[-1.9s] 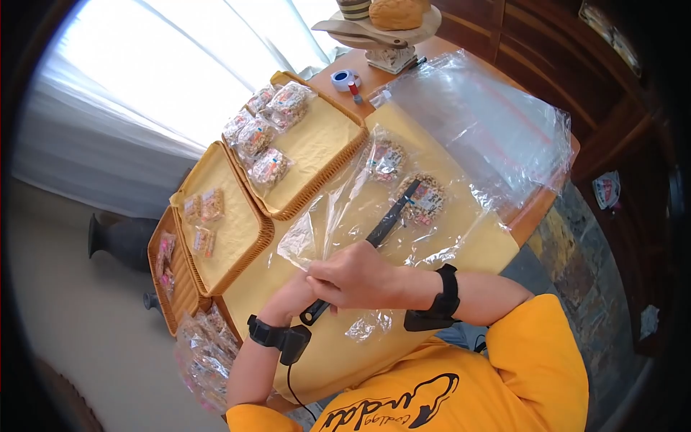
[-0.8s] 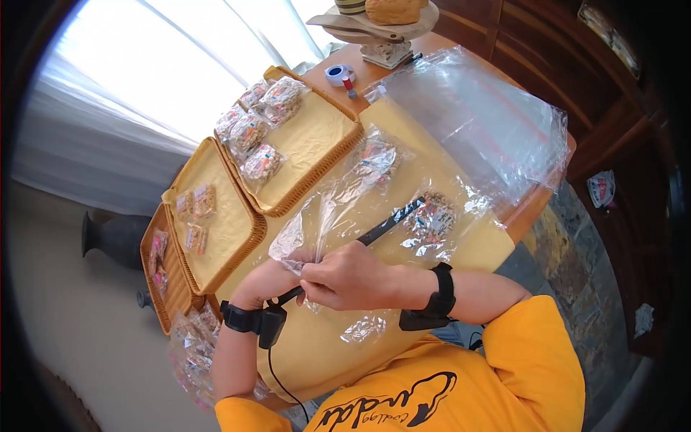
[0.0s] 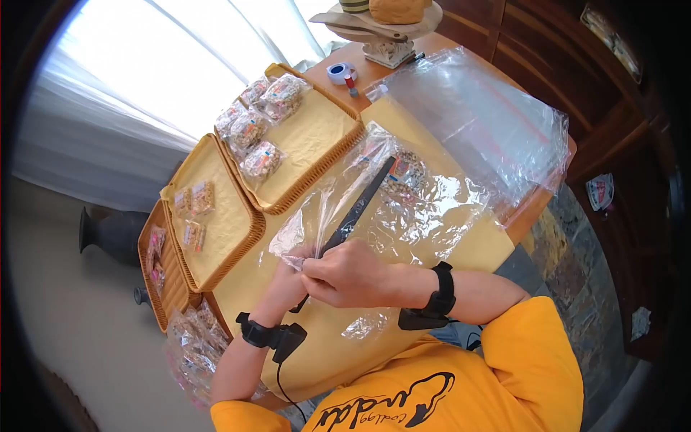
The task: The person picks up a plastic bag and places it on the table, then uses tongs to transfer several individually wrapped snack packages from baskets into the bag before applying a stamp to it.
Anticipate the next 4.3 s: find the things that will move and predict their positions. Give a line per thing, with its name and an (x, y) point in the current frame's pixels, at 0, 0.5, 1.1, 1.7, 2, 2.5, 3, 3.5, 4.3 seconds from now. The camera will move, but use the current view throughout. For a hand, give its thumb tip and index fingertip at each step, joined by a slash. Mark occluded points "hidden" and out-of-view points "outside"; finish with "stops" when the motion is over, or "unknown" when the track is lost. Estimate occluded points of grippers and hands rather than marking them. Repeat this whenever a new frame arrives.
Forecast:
black tongs: (345, 229) (324, 235) (191, 269) (202, 229) (207, 228) (235, 218) (213, 307) (280, 358) (372, 253)
clear plastic bag: (378, 216) (381, 213) (364, 221) (364, 218) (365, 219) (365, 220) (362, 224) (364, 228) (377, 219)
wrapped round snack: (260, 162) (260, 162) (260, 162) (262, 159) (273, 151) (278, 144) (232, 218) (308, 297) (437, 201)
left hand: (325, 265)/(333, 258) (302, 287)/(305, 274) (184, 299)/(191, 290) (205, 229)/(206, 240) (203, 233)/(206, 242) (230, 224)/(240, 232) (207, 342)/(217, 342) (267, 390)/(273, 386) (332, 299)/(336, 300)

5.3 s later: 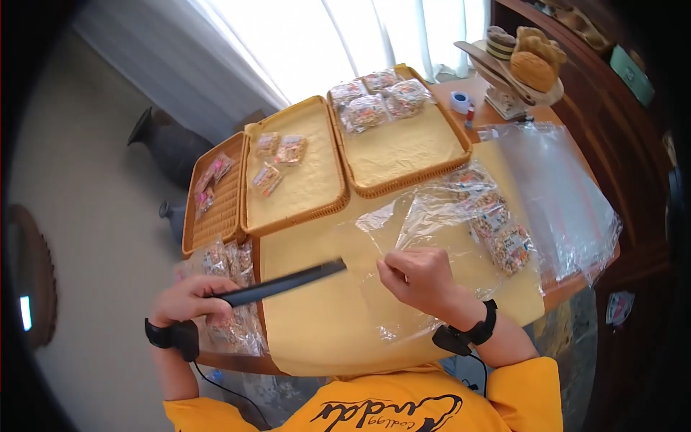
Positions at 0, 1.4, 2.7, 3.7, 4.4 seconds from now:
black tongs: (270, 288) (259, 226) (306, 337) (332, 314) (356, 257)
clear plastic bag: (443, 238) (422, 245) (428, 254) (433, 243) (437, 241)
wrapped square golden snack: (267, 179) (274, 166) (355, 283) (415, 240) (430, 203)
left hand: (231, 309)/(241, 302) (256, 224)/(264, 232) (282, 360)/(293, 358) (300, 329)/(309, 329) (342, 272)/(346, 277)

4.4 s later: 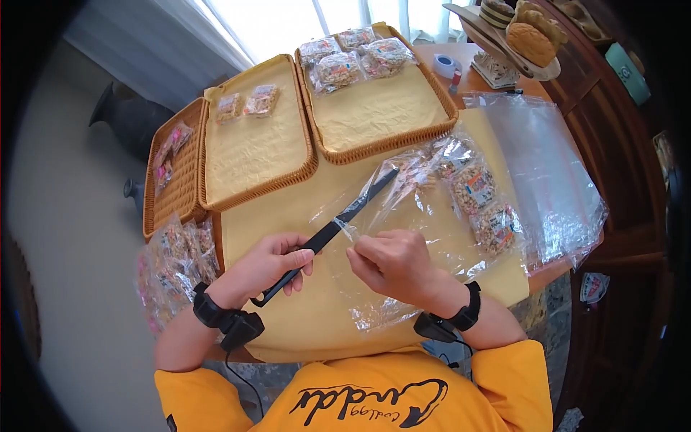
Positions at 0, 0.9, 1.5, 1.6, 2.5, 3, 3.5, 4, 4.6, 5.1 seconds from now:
black tongs: (326, 234) (382, 229) (193, 213) (193, 188) (241, 135) (219, 171) (258, 346) (330, 306) (321, 289) (317, 278)
clear plastic bag: (421, 218) (427, 221) (409, 222) (409, 219) (409, 216) (413, 220) (420, 231) (442, 223) stops
wrapped square golden snack: (261, 100) (261, 100) (261, 100) (261, 100) (267, 82) (260, 90) (302, 267) (403, 221) (432, 242) (434, 228)
left hand: (312, 253)/(317, 257) (349, 260)/(353, 257) (171, 237)/(177, 238) (187, 199)/(189, 209) (238, 137)/(246, 144) (211, 182)/(219, 188) (237, 380)/(244, 376) (308, 332)/(315, 331) (301, 300)/(304, 298) (294, 293)/(301, 288)

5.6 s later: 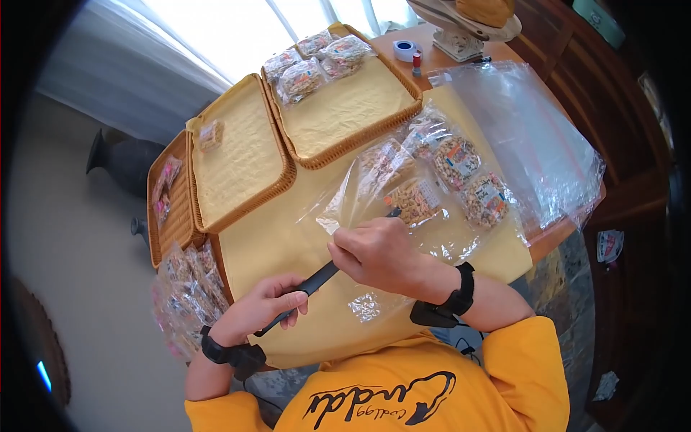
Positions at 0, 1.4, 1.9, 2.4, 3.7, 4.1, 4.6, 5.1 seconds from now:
black tongs: (322, 276) (226, 286) (193, 206) (205, 180) (280, 347) (328, 308) (363, 301) (313, 296)
clear plastic bag: (416, 201) (393, 205) (392, 205) (391, 204) (403, 218) (420, 202) (425, 201) (419, 201)
wrapped square golden snack: (211, 134) (211, 134) (211, 134) (210, 123) (311, 273) (378, 257) (451, 236) (449, 237)
left hand: (306, 296)/(309, 300) (194, 312)/(202, 301) (190, 205)/(196, 215) (205, 184)/(211, 191) (263, 383)/(269, 378) (301, 342)/(307, 339) (344, 315)/(350, 316) (278, 331)/(284, 324)

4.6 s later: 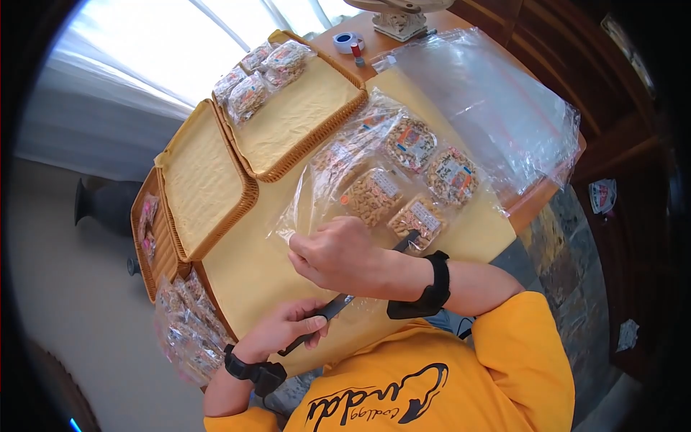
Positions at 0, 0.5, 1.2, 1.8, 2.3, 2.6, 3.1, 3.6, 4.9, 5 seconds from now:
black tongs: (340, 302) (293, 305) (286, 286) (286, 296) (248, 284) (245, 280) (150, 316) (140, 273) (239, 345) (244, 347)
clear plastic bag: (380, 192) (373, 194) (373, 193) (376, 193) (347, 213) (333, 221) (319, 226) (315, 224) (328, 221) (328, 223)
snack packet with pink label: (146, 221) (146, 221) (146, 221) (146, 221) (146, 221) (146, 221) (146, 221) (146, 221) (251, 280) (259, 283)
left hand: (324, 320)/(330, 320) (264, 344)/(271, 336) (269, 315)/(276, 307) (267, 326)/(273, 317) (242, 322)/(248, 313) (242, 309)/(249, 301) (152, 341)/(158, 333) (139, 274)/(147, 280) (226, 373)/(236, 374) (230, 375)/(239, 374)

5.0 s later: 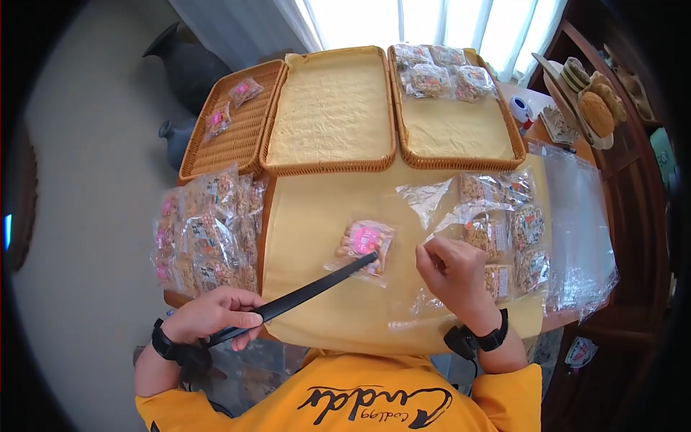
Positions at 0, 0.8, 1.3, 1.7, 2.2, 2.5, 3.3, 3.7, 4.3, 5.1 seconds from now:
black tongs: (296, 298) (328, 232) (336, 275) (375, 255) (355, 260) (366, 259) (348, 239) (310, 230) (330, 236) (219, 129)
clear plastic bag: (473, 243) (476, 236) (476, 238) (476, 238) (477, 238) (476, 238) (476, 239) (476, 238) (472, 239) (464, 232)
snack packet with pink label: (364, 247) (431, 215) (431, 215) (435, 205) (438, 205) (434, 203) (434, 203) (432, 205) (432, 203) (427, 200)
left hand: (261, 319)/(266, 321) (307, 248)/(304, 258) (293, 284)/(296, 281) (351, 270)/(351, 269) (323, 276)/(322, 276) (346, 275)/(345, 271) (319, 256)/(317, 261) (271, 251)/(278, 249) (295, 254)/(301, 253) (216, 129)/(217, 138)

